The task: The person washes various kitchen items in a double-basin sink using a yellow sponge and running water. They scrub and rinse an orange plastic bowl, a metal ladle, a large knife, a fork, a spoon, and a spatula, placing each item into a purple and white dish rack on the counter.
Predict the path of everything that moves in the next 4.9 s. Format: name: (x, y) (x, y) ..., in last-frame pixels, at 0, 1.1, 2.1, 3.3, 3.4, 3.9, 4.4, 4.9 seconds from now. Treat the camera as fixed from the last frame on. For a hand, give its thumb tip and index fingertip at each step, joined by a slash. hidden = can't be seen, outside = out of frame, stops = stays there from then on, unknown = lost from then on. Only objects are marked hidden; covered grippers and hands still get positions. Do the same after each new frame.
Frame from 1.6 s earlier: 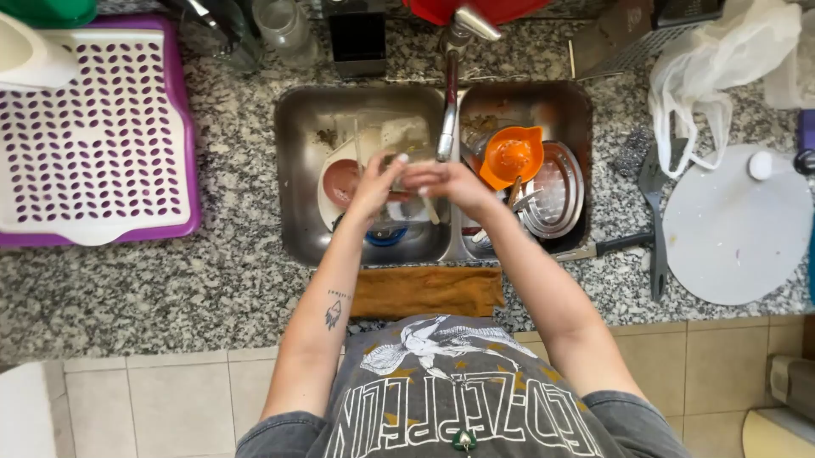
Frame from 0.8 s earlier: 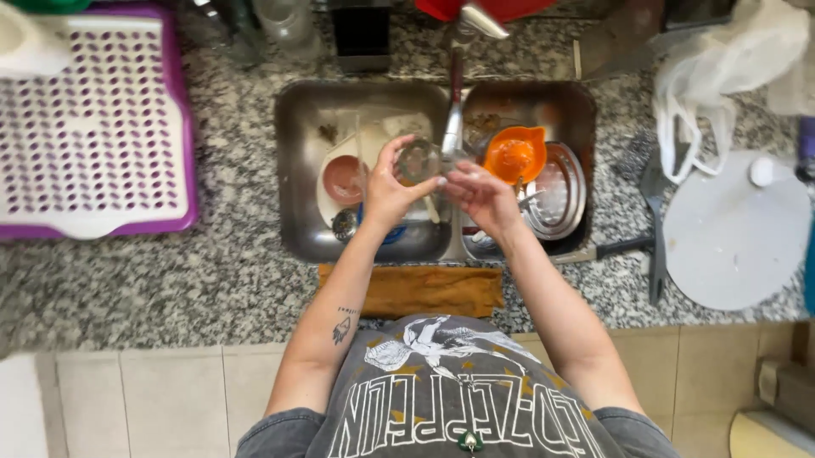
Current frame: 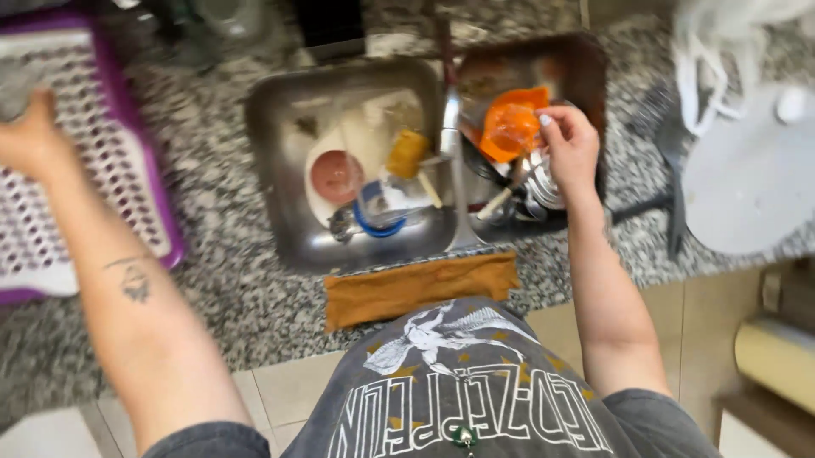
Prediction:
orange plastic citrus juicer: (513, 125) (454, 126) (397, 149) (412, 154) (417, 160) (411, 158) (416, 150) (434, 145)
yellow sponge: (407, 153) hidden hidden hidden (415, 114) (413, 107) (423, 113) (462, 140)
left hand: (44, 86)/(11, 91) (416, 106)/(442, 116) (382, 119)/(362, 111) (396, 121)/(402, 133) (406, 125)/(408, 136) (389, 130)/(396, 137) (396, 139)/(398, 137) (419, 121)/(422, 137)
right hand: (545, 118)/(540, 115) (467, 139)/(473, 103) (406, 140)/(397, 118) (403, 132)/(410, 115) (412, 148)/(428, 115) (421, 117)/(426, 117) (439, 96)/(420, 108) (441, 130)/(437, 128)

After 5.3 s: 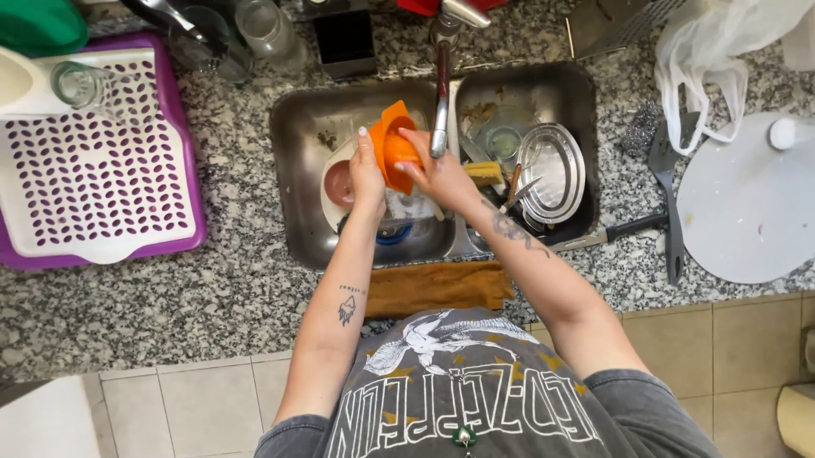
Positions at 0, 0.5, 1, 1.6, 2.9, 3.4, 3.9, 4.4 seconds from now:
orange plastic citrus juicer: (396, 149) (417, 146) (450, 167) (440, 170) (419, 163) (386, 163) (368, 171) (416, 156)
left hand: (369, 129)/(392, 136) (385, 137)/(407, 132) (428, 139)/(439, 140) (441, 154)/(443, 131) (372, 161)/(400, 169) (403, 210)/(390, 173) (379, 198)/(347, 172) (425, 184)/(401, 155)
right hand: (403, 166)/(401, 132) (441, 130)/(425, 144) (448, 191)/(448, 147) (414, 180)/(424, 170) (412, 187)/(435, 154) (430, 154)/(422, 145) (397, 154)/(389, 147) (434, 159)/(430, 144)

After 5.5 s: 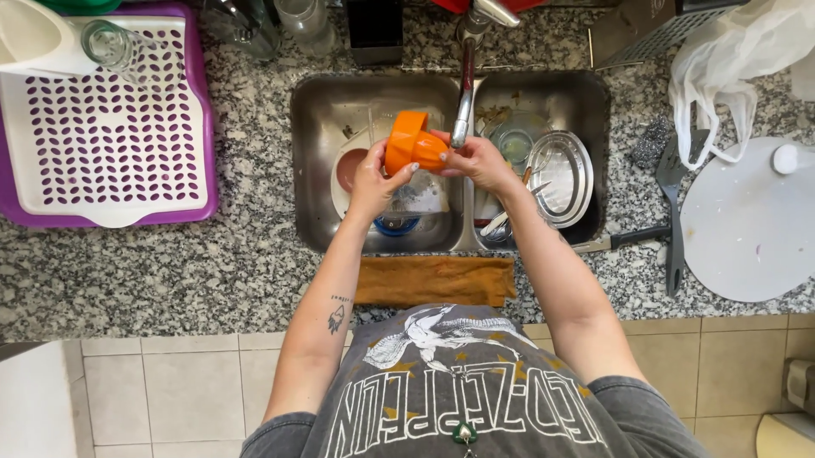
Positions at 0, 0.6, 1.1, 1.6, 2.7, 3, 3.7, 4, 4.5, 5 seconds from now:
orange plastic citrus juicer: (415, 145) (417, 144) (421, 140) (430, 144) (430, 145) (388, 160) (293, 193) (160, 160) (145, 140) (145, 140)
yellow sponge: (500, 172) (500, 172) (500, 172) (500, 172) (500, 172) (500, 172) (500, 172) (500, 172) (492, 172) (556, 150)
left hand: (417, 168)/(396, 138) (419, 168)/(399, 137) (417, 170)/(403, 142) (425, 174)/(417, 143) (414, 141)/(414, 146) (402, 199)/(394, 177) (248, 206)/(279, 192) (127, 180)/(130, 165) (135, 166)/(85, 177) (498, 215)/(494, 211)
right hand: (436, 154)/(434, 136) (433, 158)/(434, 130) (438, 165)/(446, 138) (461, 143)/(459, 133) (439, 137)/(450, 139) (430, 169)/(428, 165) (417, 210)/(414, 205) (424, 203)/(421, 197) (501, 165)/(502, 162) (550, 157)/(564, 151)

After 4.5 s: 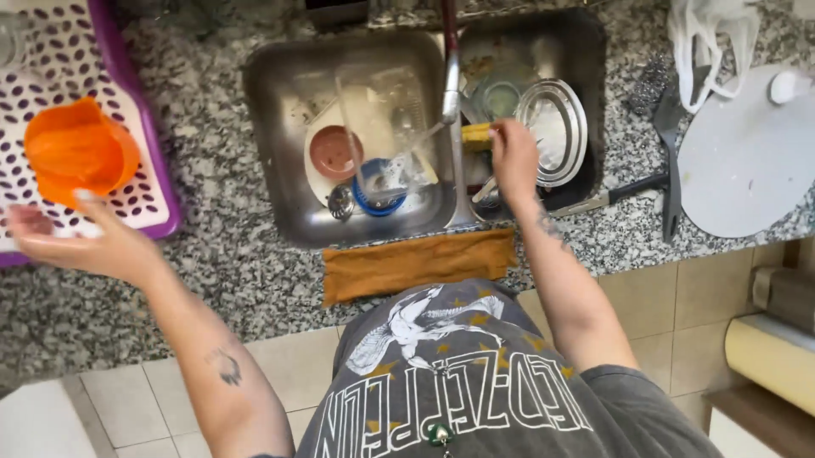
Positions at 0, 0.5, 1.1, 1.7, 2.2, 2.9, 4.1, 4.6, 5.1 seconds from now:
yellow sponge: (478, 135) (541, 102) (546, 170) (425, 128) hidden hidden (390, 130) (476, 69) (455, 91)
bunch of cutlery (fork, spoon, table knife): (486, 190) (486, 190) (518, 161) (433, 172) (429, 166) (451, 150) (387, 148) (422, 164) (454, 122)
left hand: (70, 195)/(9, 220) (490, 184)/(486, 180) (510, 142)/(509, 143) (432, 166)/(426, 163) (420, 171)/(410, 178) (427, 158)/(433, 152) (389, 161)/(386, 168) (414, 173)/(411, 168) (468, 139)/(460, 136)
right hand: (493, 132)/(493, 129) (544, 116)/(557, 107) (586, 169)/(593, 145) (472, 115)/(424, 118) (396, 99)/(431, 92) (522, 145)/(542, 154) (401, 131)/(390, 134) (493, 52)/(488, 69) (499, 165)/(512, 161)

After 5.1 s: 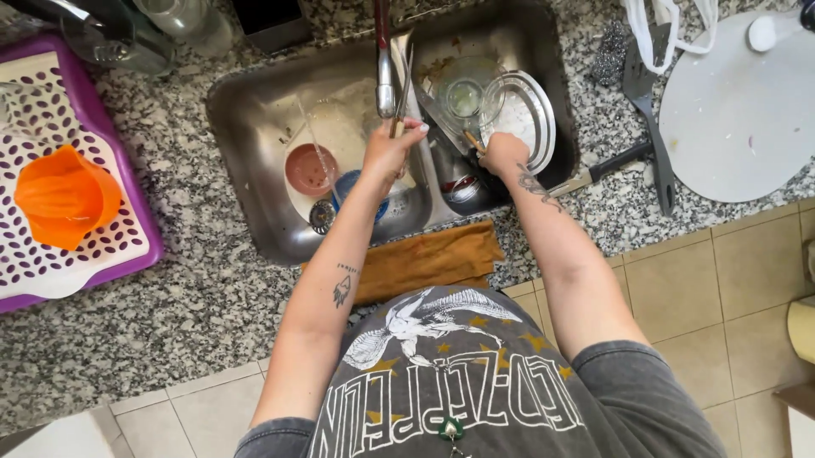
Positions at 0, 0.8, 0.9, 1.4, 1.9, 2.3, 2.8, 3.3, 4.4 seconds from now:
yellow sponge: (414, 98) (381, 139) (362, 128) (352, 116) (400, 135) (442, 151) (499, 172) (404, 184) (372, 71)
bunch of cutlery (fork, spoon, table knife): (400, 112) (333, 129) (350, 138) (336, 140) (380, 154) (393, 137) (397, 173) (348, 173) (332, 233)
large black-handled knife: (452, 130) (452, 130) (452, 130) (452, 130) (455, 136) (457, 139) (464, 127) (377, 144) (356, 183)
left hand: (426, 130)/(419, 129) (354, 149)/(350, 134) (370, 156)/(359, 137) (361, 168)/(355, 141) (387, 177)/(390, 156) (424, 125)/(409, 137) (430, 180)/(412, 174) (394, 195)/(366, 188) (341, 266)/(328, 240)
right hand: (482, 159)/(495, 154) (396, 120)/(393, 111) (368, 95)/(369, 103) (379, 71)/(367, 85) (419, 65)/(415, 86) (483, 181)/(494, 168) (477, 157)/(484, 165) (405, 166)/(405, 153) (373, 41)/(371, 59)

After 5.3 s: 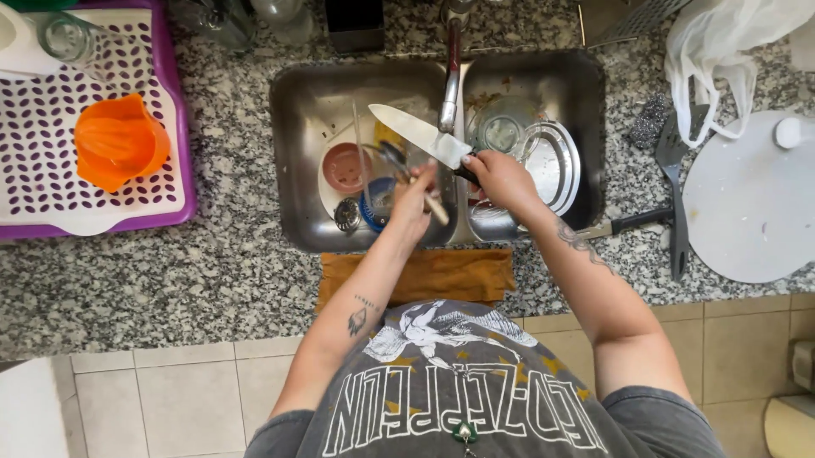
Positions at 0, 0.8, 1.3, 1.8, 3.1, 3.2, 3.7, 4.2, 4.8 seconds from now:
bunch of cutlery (fork, spoon, table knife): (407, 178) (276, 136) (381, 164) (439, 169) (416, 156) (415, 154) (422, 152) (415, 152) (426, 152)
large black-handled knife: (430, 140) (379, 126) (437, 143) (536, 155) (471, 95) (471, 97) (473, 100) (477, 100) (549, 139)
left hand: (437, 162)/(424, 172) (301, 121)/(293, 134) (390, 164)/(393, 161) (442, 179)/(443, 170) (413, 176)/(407, 182) (417, 177)/(410, 183) (426, 175)/(422, 179) (411, 170)/(409, 179) (396, 153)/(407, 139)
right hand: (460, 159)/(469, 183) (427, 169)/(432, 145) (478, 150)/(476, 148) (568, 172)/(562, 169) (444, 151)/(458, 136) (441, 150)/(457, 138) (442, 149)/(460, 137) (448, 144)/(458, 136) (526, 181)/(533, 178)

